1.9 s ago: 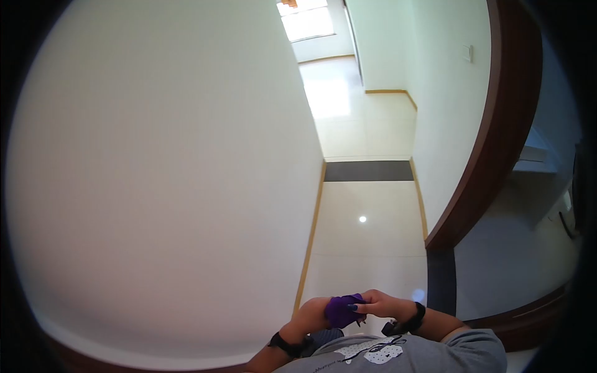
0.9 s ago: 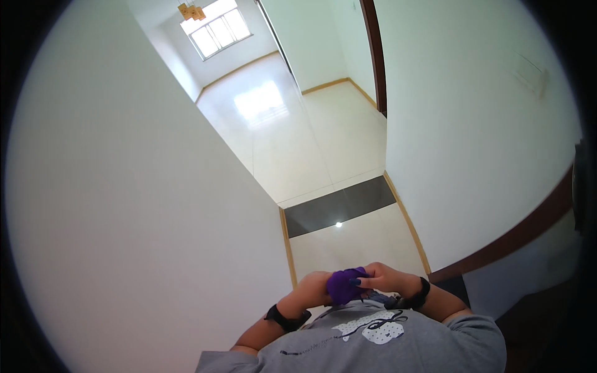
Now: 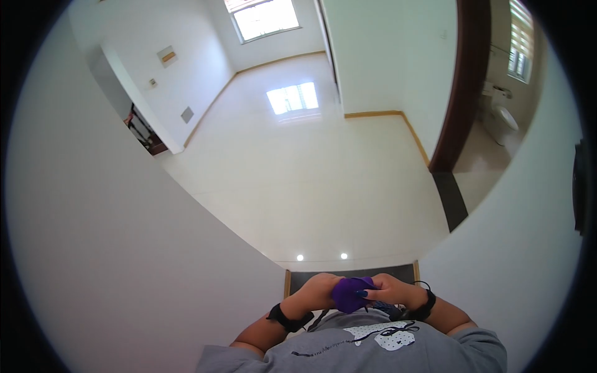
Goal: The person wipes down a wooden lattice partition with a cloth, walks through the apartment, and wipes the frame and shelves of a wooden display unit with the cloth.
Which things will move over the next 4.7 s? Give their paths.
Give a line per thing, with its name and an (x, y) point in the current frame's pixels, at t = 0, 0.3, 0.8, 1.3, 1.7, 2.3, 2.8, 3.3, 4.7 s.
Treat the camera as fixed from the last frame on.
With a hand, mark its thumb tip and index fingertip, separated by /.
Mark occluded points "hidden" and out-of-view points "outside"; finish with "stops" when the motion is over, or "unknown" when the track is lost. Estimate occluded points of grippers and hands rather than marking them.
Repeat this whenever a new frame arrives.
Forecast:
purple cloth: (351, 294) (323, 220) (309, 198) (285, 266) (272, 241) (264, 158) (219, 150) (200, 137) (141, 154)
left hand: (345, 300)/(349, 288) (324, 231)/(322, 222) (310, 206)/(307, 200) (292, 269)/(287, 265) (277, 240)/(274, 241) (266, 161)/(265, 161) (224, 148)/(223, 149) (200, 137)/(201, 138) (142, 155)/(142, 156)
right hand: (363, 296)/(356, 299) (331, 212)/(329, 223) (313, 188)/(313, 199) (286, 255)/(293, 262) (273, 229)/(280, 237) (266, 152)/(268, 159) (218, 144)/(220, 149) (200, 132)/(201, 136) (140, 149)/(142, 152)

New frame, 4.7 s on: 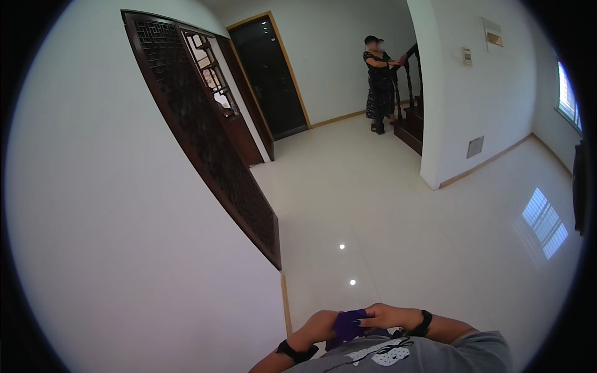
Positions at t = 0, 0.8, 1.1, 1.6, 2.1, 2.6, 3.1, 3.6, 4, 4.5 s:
purple cloth: (347, 325) (285, 192) (276, 178) (262, 158) (227, 163) (208, 154) (212, 151) (205, 150) (211, 167) (205, 147)
left hand: (346, 330)/(346, 322) (287, 199)/(286, 198) (280, 184)/(279, 186) (259, 166)/(256, 165) (225, 169)/(216, 167) (211, 152)/(206, 142) (217, 150)/(216, 143) (205, 144)/(204, 136) (206, 174)/(195, 176) (208, 140)/(207, 131)
right hand: (357, 323)/(355, 330) (286, 181)/(288, 189) (277, 167)/(278, 173) (265, 149)/(265, 153) (234, 156)/(231, 161) (226, 152)/(224, 157) (226, 148)/(224, 153) (223, 148)/(221, 152) (221, 155)/(221, 159) (224, 150)/(222, 153)

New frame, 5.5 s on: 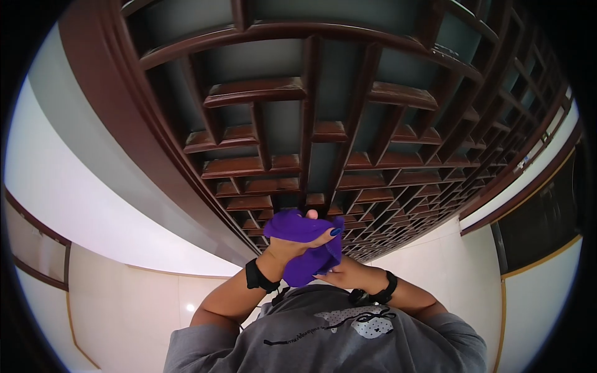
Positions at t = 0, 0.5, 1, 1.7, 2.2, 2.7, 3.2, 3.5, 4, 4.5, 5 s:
purple cloth: (308, 238) (362, 237) (380, 246) (424, 245) (397, 239) (473, 120) (377, 99) (153, 76) (170, 152) (222, 220) outside
left hand: (320, 232)/(337, 232) (379, 250)/(398, 236) (392, 239)/(413, 235) (395, 257)/(414, 235) (373, 252)/(399, 218) (466, 140)/(466, 35) (354, 161)/(357, 61) (170, 36)/(91, 13) (163, 85)/(108, 70) (207, 192)/(172, 183) unknown
right hand: (315, 278)/(308, 268) (346, 277)/(342, 248) (370, 274)/(363, 262) (466, 251)/(460, 238) (457, 216)/(445, 220) (504, 118)/(499, 120) (413, 133)/(442, 141) outside (294, 208)/(342, 134) (324, 239)/(350, 206) (344, 234)/(376, 202)

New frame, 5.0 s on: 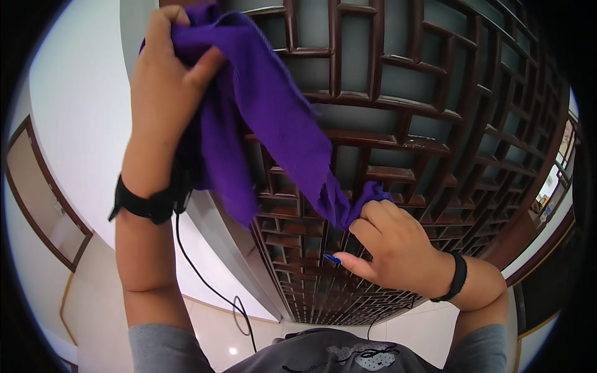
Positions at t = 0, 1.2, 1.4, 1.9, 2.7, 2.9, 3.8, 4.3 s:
purple cloth: (261, 117) (366, 274) (385, 277) (374, 277) (399, 271) (450, 271) (483, 259) (487, 247)
left hand: (221, 47)/(184, 23) (368, 283)/(371, 261) (394, 290)/(405, 270) (373, 291)/(382, 279) (375, 287)/(384, 273) (429, 286)/(447, 272) (455, 280)/(468, 263) (492, 249)/(491, 230)
right hand: (342, 257)/(365, 239) (373, 299)/(386, 275) (387, 301)/(397, 287) (383, 295)/(376, 297) (424, 276)/(421, 258) (473, 277)/(472, 264) (509, 249)/(504, 247) (489, 242)/(483, 242)

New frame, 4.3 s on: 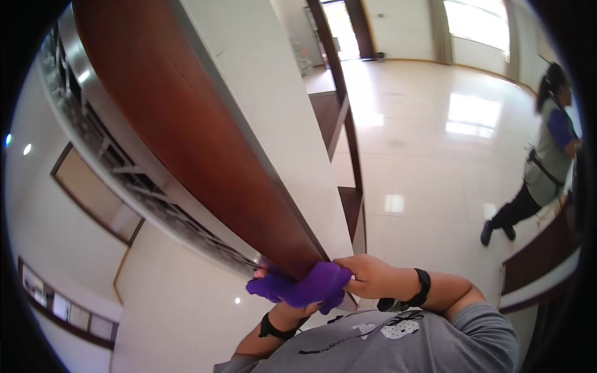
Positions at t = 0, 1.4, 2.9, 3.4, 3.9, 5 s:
purple cloth: (303, 287) (371, 125) (331, 100) (322, 64) (334, 45) (330, 90)
left hand: (328, 298)/(308, 263) (401, 178)/(360, 165) (342, 96)/(326, 102) (326, 62)/(321, 63) (327, 34)/(319, 39) (326, 95)/(319, 95)
right hand: (336, 281)/(332, 275) (382, 104)/(363, 99) (364, 103)/(337, 108) (350, 84)/(321, 69) (286, 30)/(279, 14) (333, 92)/(316, 84)

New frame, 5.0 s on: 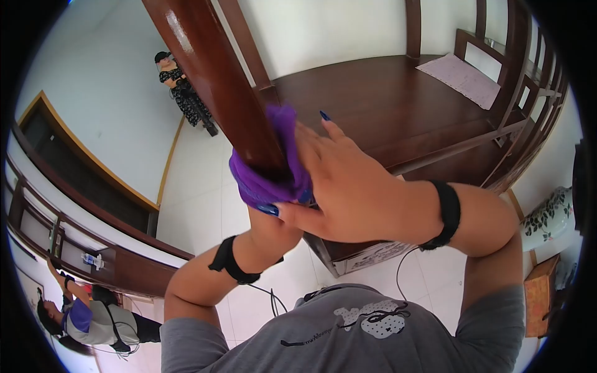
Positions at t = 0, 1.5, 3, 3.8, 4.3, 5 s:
purple cloth: (275, 177) (317, 205) (346, 241) (357, 234) (374, 226) (363, 226)
left hand: (304, 198)/(299, 160) (324, 242)/(319, 211) (328, 260)/(329, 249) (356, 256)/(341, 267) (370, 231)/(367, 248) (377, 225)/(369, 249)
right hand: (287, 208)/(285, 132) (304, 261)/(312, 238) (331, 260)/(337, 252) (369, 229)/(379, 234) (399, 214)/(409, 225) (384, 229)/(393, 242)

